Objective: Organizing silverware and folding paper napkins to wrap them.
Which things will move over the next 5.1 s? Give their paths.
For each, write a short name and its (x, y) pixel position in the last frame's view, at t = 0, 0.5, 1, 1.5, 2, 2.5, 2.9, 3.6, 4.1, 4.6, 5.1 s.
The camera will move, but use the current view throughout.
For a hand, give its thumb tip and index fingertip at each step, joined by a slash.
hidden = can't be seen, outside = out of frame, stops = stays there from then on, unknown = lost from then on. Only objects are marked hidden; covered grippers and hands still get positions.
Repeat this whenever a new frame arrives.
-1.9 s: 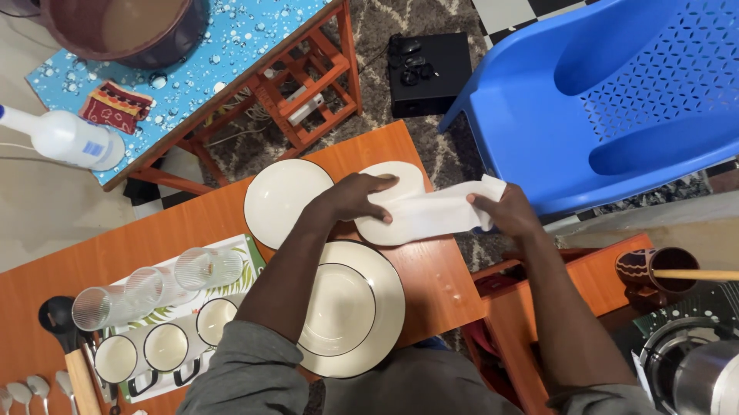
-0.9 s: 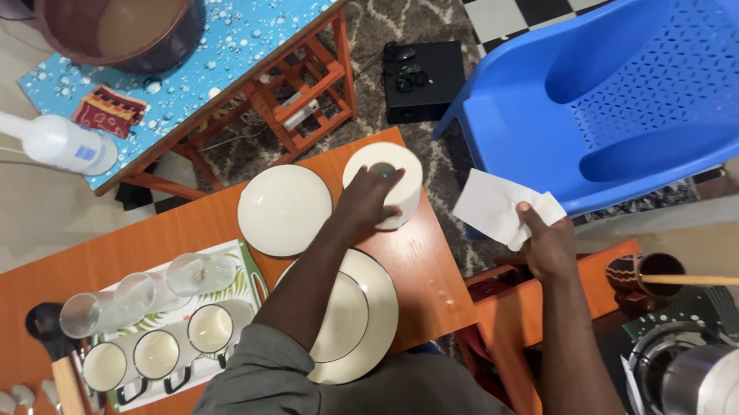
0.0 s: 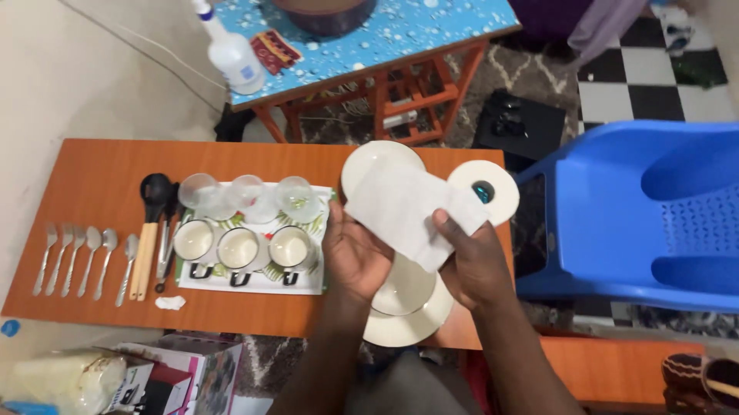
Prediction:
white paper napkin: (413, 211) (270, 247) (278, 269) (296, 262) (297, 274) (296, 276) (292, 286) (362, 303) (465, 272) (475, 263) (479, 257)
left hand: (322, 205)/(375, 182) (177, 255)/(209, 221) (238, 288)/(254, 252) (209, 257)/(259, 246) (259, 261)/(270, 252) (261, 264)/(272, 249) (270, 264)/(279, 257) (339, 283)/(357, 269) (451, 263)/(446, 240) (469, 293)/(471, 276) (473, 281)/(471, 276)
right hand: (440, 215)/(433, 194) (332, 258)/(330, 247) (304, 260)/(295, 258) (310, 266)/(305, 254) (311, 269)/(306, 261) (322, 264)/(309, 260) (315, 268)/(303, 265) (392, 312)/(391, 301) (488, 292)/(486, 289) (491, 278)/(487, 283) (500, 284)/(501, 266)

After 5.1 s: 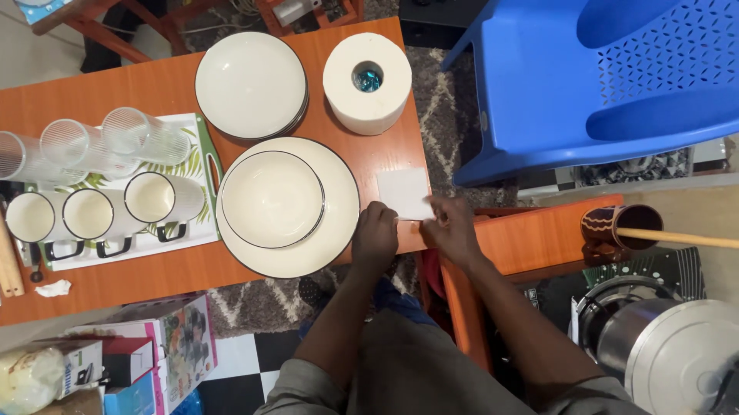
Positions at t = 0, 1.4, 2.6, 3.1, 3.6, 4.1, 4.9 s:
white paper napkin: (404, 194) (400, 188) (399, 191) (412, 203) (409, 229) stops
left hand: (397, 220)/(395, 215) (419, 251)/(405, 214) (418, 257)/(401, 211) (412, 253)/(408, 221) (388, 260)/(395, 247) (385, 264)/(388, 247) (392, 248)/(391, 242)
right hand: (427, 220)/(428, 200) (426, 221)/(423, 205) (407, 245)/(412, 205) (420, 242)/(415, 222) (445, 233)/(432, 222) (443, 238)/(430, 227) (437, 237)/(433, 229)

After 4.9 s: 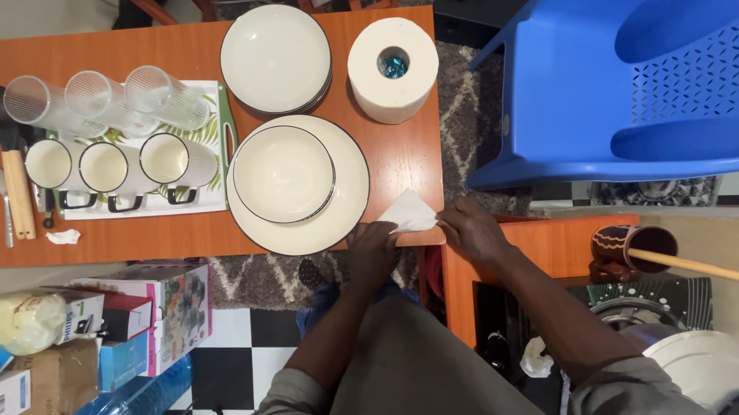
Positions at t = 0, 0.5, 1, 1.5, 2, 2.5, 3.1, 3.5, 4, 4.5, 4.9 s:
white paper napkin: (409, 213) (411, 213) (414, 211) (415, 210) (413, 208) (408, 199) (408, 200) (409, 196) (440, 209) (394, 204) (213, 281)
left hand: (396, 234)/(395, 227) (396, 228)/(397, 225) (394, 212)/(394, 211) (397, 209)/(395, 209) (394, 202)/(390, 201) (397, 202)/(390, 198) (418, 251)/(398, 213) (425, 243)/(404, 204) (440, 257)/(426, 211) (383, 203)/(404, 190) (136, 286)/(179, 248)
right hand: (442, 225)/(439, 217) (443, 224)/(440, 218) (439, 217)/(443, 220) (437, 221)/(441, 221) (434, 220)/(442, 222) (405, 244)/(402, 206) (415, 249)/(418, 198) (412, 245)/(412, 202) (430, 218)/(441, 213) (404, 205)/(406, 197) (238, 291)/(231, 248)

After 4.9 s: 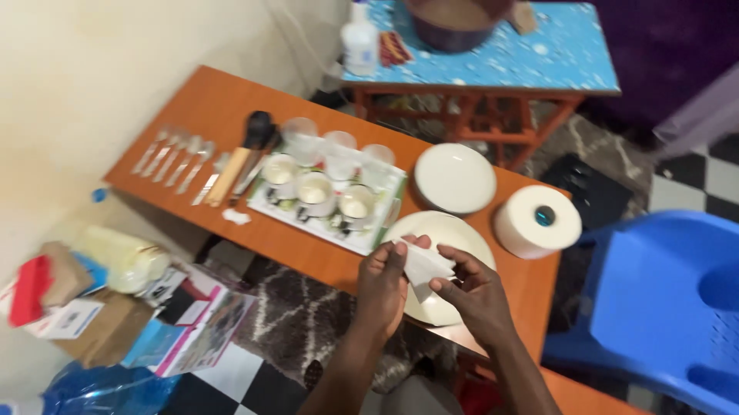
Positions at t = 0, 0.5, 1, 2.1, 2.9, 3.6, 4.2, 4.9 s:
white paper napkin: (424, 266) (227, 288) (169, 244) (152, 218) (158, 189) (128, 191) (97, 196) (139, 187)
metal spoon: (196, 165) (196, 165) (196, 165) (216, 197) (122, 169) (92, 176) (54, 179) (106, 169)
metal fork: (161, 153) (161, 153) (161, 153) (161, 153) (161, 153) (161, 153) (170, 168) (129, 173)
left hand: (395, 243)/(411, 237) (206, 258)/(258, 265) (138, 236)/(170, 222) (128, 208)/(153, 205) (141, 181)/(161, 182) (106, 184)/(132, 185) (73, 193)/(96, 190) (117, 177)/(145, 180)
right hand: (433, 282)/(437, 253) (233, 290)/(214, 285) (209, 227)/(215, 217) (227, 208)/(237, 213) (151, 186)/(160, 197) (164, 176)/(170, 185) (176, 168)/(189, 177) (142, 179)/(153, 187)

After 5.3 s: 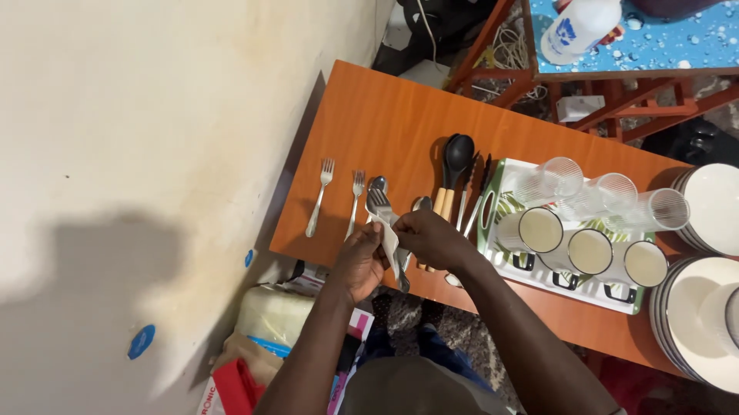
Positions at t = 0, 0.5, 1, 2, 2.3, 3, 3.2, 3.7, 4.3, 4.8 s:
white paper napkin: (388, 240) (402, 241) (423, 232) (386, 154) (389, 148) (390, 142) (390, 141) (393, 133) (377, 139) (377, 139)
metal spoon: (388, 234) (396, 237) (417, 228) (383, 154) (385, 147) (386, 141) (386, 140) (389, 119) (373, 132) (373, 132)
metal fork: (389, 232) (397, 240) (418, 228) (384, 154) (386, 147) (387, 141) (387, 140) (389, 121) (373, 134) (373, 134)
left hand: (373, 226)/(387, 229) (392, 224)/(400, 222) (417, 218)/(420, 222) (389, 156)/(379, 153) (382, 161)/(390, 148) (384, 159)/(391, 143) (385, 157)/(392, 141) (398, 140)/(392, 119) (653, 228)/(648, 193) outside
right hand: (396, 238)/(397, 243) (442, 218)/(439, 231) (420, 233)/(421, 240) (394, 159)/(393, 163) (397, 157)/(402, 159) (390, 171)/(407, 148) (390, 168)/(403, 145) (411, 168)/(427, 146) (652, 298)/(670, 274) outside

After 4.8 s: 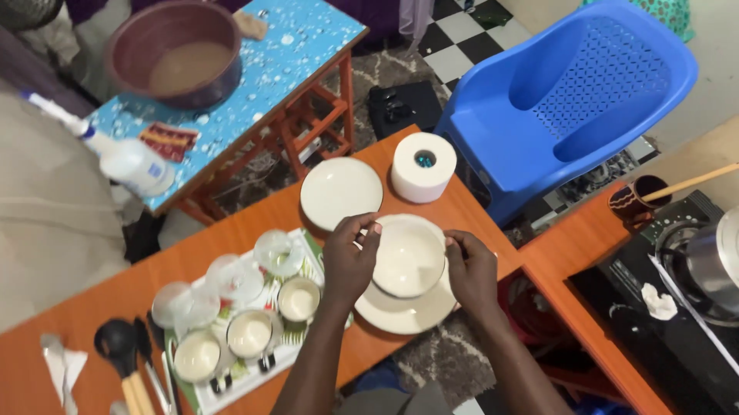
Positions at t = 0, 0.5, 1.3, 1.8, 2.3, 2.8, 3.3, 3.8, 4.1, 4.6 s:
white paper roll: (423, 166) (420, 162) (436, 185) (436, 179) (428, 172) (421, 171) (418, 176) (436, 159) (421, 162) (418, 178)
left hand: (377, 225)/(375, 215) (421, 187)/(419, 176) (443, 204)/(440, 162) (463, 172)/(425, 158) (432, 204)/(424, 152) (447, 187)/(406, 147) (448, 183)/(408, 153) (456, 186)/(440, 135) (456, 172)/(421, 137) (441, 178)/(399, 154)
right hand: (449, 240)/(446, 235) (421, 201)/(423, 161) (474, 186)/(437, 159) (454, 179)/(449, 144) (471, 151)/(452, 138) (483, 129)/(473, 134) (481, 142)/(469, 147) (491, 143)/(444, 150) (486, 123)/(459, 127) (473, 125)/(456, 127)

